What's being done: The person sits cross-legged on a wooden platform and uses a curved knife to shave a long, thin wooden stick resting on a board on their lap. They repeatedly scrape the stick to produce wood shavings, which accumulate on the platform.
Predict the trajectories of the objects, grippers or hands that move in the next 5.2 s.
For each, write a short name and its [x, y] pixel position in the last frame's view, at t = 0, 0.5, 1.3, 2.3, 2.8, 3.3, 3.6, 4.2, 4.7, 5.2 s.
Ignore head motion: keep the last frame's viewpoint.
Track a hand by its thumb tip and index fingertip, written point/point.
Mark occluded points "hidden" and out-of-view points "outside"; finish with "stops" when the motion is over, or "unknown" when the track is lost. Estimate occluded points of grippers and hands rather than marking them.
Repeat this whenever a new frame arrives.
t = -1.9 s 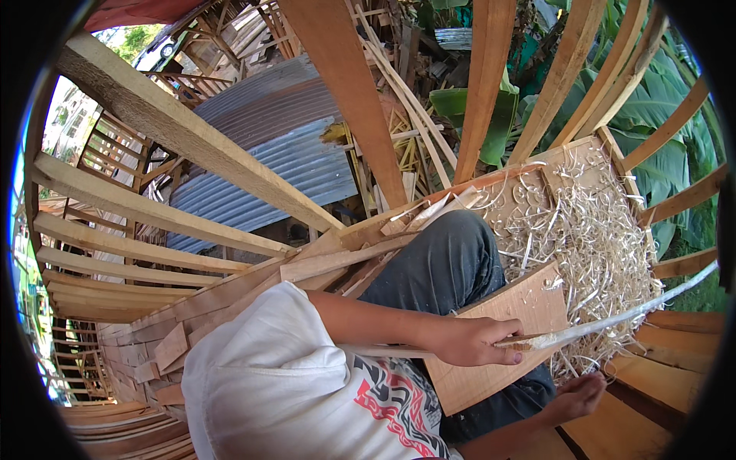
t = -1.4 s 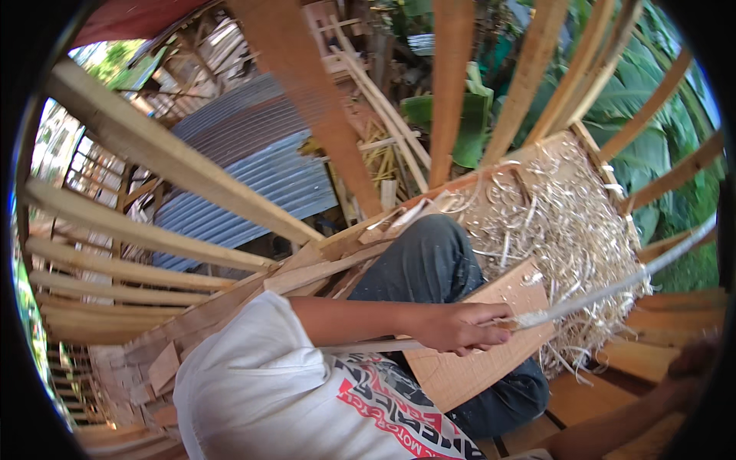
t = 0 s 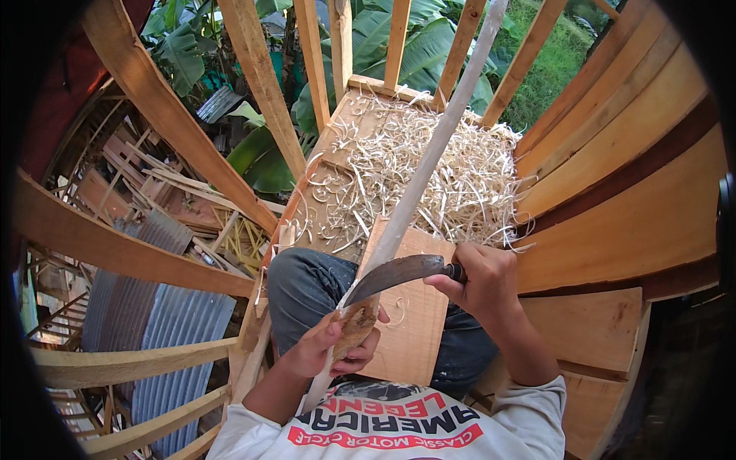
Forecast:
long pale wooden stick: [403, 214] [423, 218] [458, 242] [431, 234] [443, 230] [408, 193] [440, 203] [484, 241] [463, 247] [477, 262]
curved knife: [416, 267] [436, 265] [504, 201] [446, 255] [491, 188] [494, 224] [460, 280] [479, 257] [471, 300] [477, 275]
left hand: [334, 319]/[387, 319] [343, 333]/[400, 330] [373, 347]/[416, 340] [370, 339]/[393, 327] [372, 337]/[401, 328] [352, 304]/[377, 302] [378, 300]/[395, 297] [408, 349]/[394, 313] [393, 354]/[409, 348] [395, 380]/[412, 365]
right hand: [420, 282]/[469, 274] [433, 279]/[493, 265] [507, 208]/[529, 228] [441, 266]/[483, 270] [489, 194]/[513, 220] [488, 240]/[490, 266] [445, 288]/[451, 311] [445, 287]/[438, 271] [449, 306]/[457, 326] [495, 278]/[499, 290]

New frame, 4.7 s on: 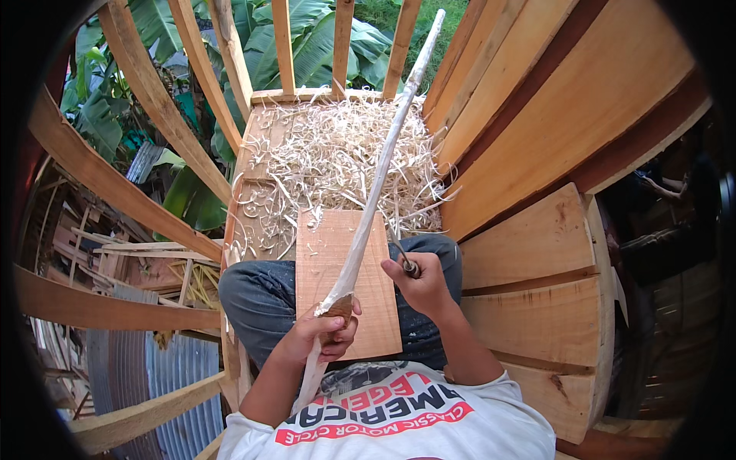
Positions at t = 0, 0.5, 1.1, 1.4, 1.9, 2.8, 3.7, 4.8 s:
long pale wooden stick: [371, 205] [390, 213] [402, 211] [356, 206] [372, 213] [363, 220] [369, 227] [339, 196]
curved knife: [401, 252] [404, 229] [465, 153] [365, 255] [405, 167] [369, 273] [399, 190] [357, 259]
left hand: [341, 322]/[358, 314] [354, 346]/[368, 328] [347, 364]/[363, 346] [325, 337]/[343, 325] [334, 346]/[356, 338] [349, 316]/[343, 298] [356, 327]/[353, 310] [332, 288]/[341, 276]
right hand: [383, 264]/[399, 280] [422, 226]/[430, 236] [462, 177]/[464, 193] [387, 247]/[397, 254] [420, 175]/[427, 181] [388, 267]/[396, 271] [413, 194]/[419, 201] [368, 270]/[383, 276]

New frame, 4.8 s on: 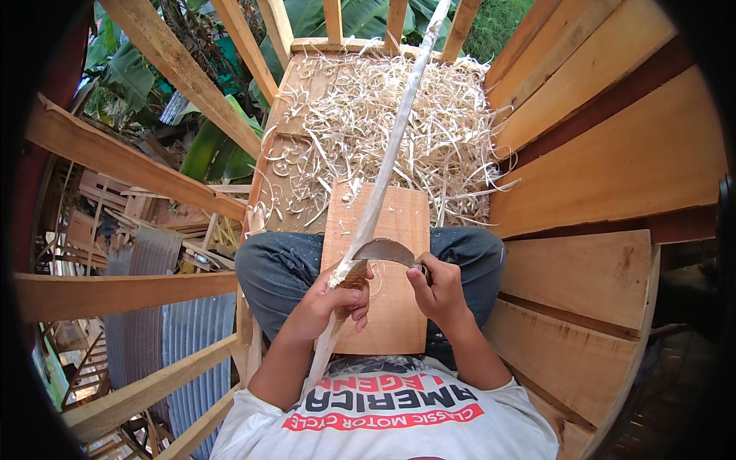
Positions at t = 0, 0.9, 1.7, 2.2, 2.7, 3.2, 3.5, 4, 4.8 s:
long pale wooden stick: [383, 181] [438, 208] [442, 204] [402, 184] [413, 183] [411, 203] [454, 235] [398, 203] [425, 210]
curved knife: [393, 252] [498, 140] [483, 142] [482, 150] [421, 246] [399, 267] [490, 205] [446, 255] [415, 267]
left hand: [360, 294]/[372, 277] [390, 336]/[400, 313] [378, 343]/[391, 324] [351, 336]/[370, 316] [360, 306]/[377, 295] [365, 335]/[377, 316] [387, 368]/[396, 342] [352, 315]/[374, 302] [380, 324]/[380, 298]
right hand: [404, 269]/[419, 275] [495, 159]/[502, 193] [477, 163]/[494, 190] [486, 169]/[492, 200] [420, 258]/[435, 267] [423, 261]/[431, 274] [487, 219]/[490, 233] [430, 262]/[440, 281] [447, 245]/[454, 255]

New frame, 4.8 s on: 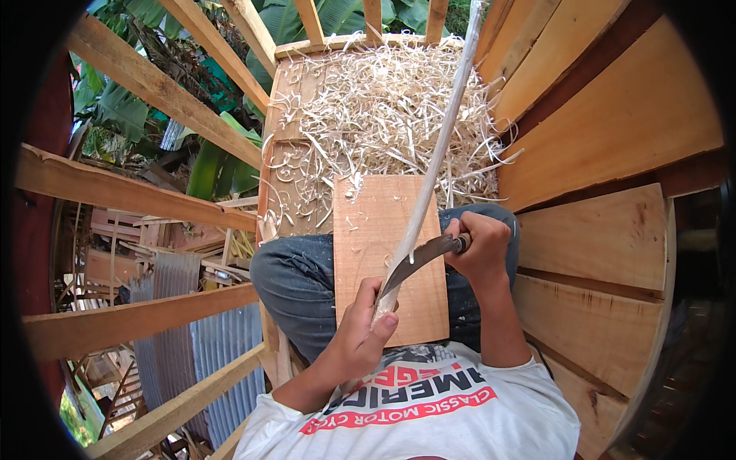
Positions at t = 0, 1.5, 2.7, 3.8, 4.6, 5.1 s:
long pale wooden stick: [427, 193] [432, 203] [373, 195] [388, 181] [390, 144] [390, 150]
curved knife: [427, 252] [451, 199] [399, 185] [384, 219] [418, 93] [414, 130]
left hand: [396, 313]/[395, 287] [402, 319]/[380, 288] [367, 302]/[359, 277] [371, 312]/[364, 278] [370, 298]/[368, 256] [364, 296]/[367, 255]
right hand: [456, 225]/[465, 235] [470, 193]/[480, 203] [413, 231]/[422, 217] [413, 225]/[416, 213] [429, 163]/[442, 153] [425, 165]/[439, 159]

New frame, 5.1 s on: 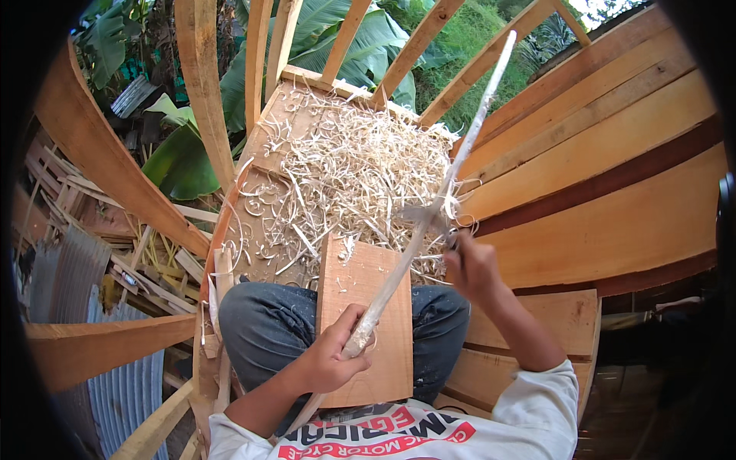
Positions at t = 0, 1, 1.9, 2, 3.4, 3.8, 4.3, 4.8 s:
long pale wooden stick: [419, 235] [398, 233] [388, 230] [388, 229] [342, 255] [328, 265] [327, 271] [329, 272]
curved knife: [438, 222] [437, 185] [426, 193] [423, 202] [373, 256] [361, 265] [356, 274] [367, 261]
left hand: [366, 361]/[375, 324] [358, 358]/[369, 319] [336, 370]/[356, 327] [336, 371]/[356, 328] [298, 426]/[306, 386] [290, 423]/[300, 388] [298, 415]/[305, 382] [296, 415]/[304, 384]
right hand: [442, 255]/[451, 252] [432, 239]/[444, 235] [428, 240]/[431, 242] [426, 249]/[428, 252] [389, 286]/[380, 281] [377, 293]/[374, 277] [381, 301]/[371, 306] [389, 289]/[379, 293]

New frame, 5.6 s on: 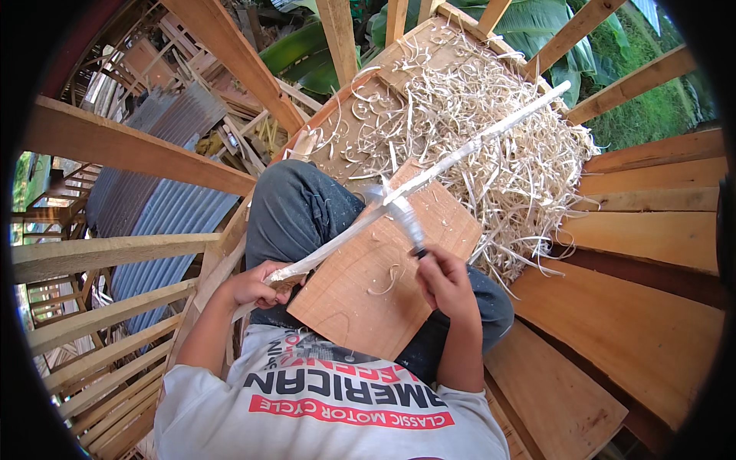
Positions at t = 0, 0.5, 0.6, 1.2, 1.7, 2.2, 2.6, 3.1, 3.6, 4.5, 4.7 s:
long pale wooden stick: [388, 201] [390, 208] [388, 211] [395, 204] [392, 203] [397, 205] [399, 206] [367, 217] [369, 214] [379, 216] [381, 214]
curved knife: [406, 219] [435, 201] [425, 212] [445, 201] [440, 200] [452, 199] [454, 199] [386, 229] [400, 215] [415, 208] [419, 205]
left hand: [277, 303]/[302, 284] [280, 303]/[306, 286] [283, 304]/[308, 286] [284, 303]/[306, 285] [279, 303]/[302, 286] [284, 303]/[302, 283] [284, 304]/[302, 285] [265, 317]/[281, 300] [262, 312]/[287, 299] stops
right hand: [431, 252]/[418, 252] [443, 244]/[435, 239] [441, 252]/[428, 252] [455, 242]/[441, 238] [440, 244]/[436, 234] [452, 242]/[439, 239] [453, 243]/[458, 232] [411, 265]/[403, 263] [403, 260]/[396, 257] [409, 258]/[404, 252] [418, 252]/[412, 248]

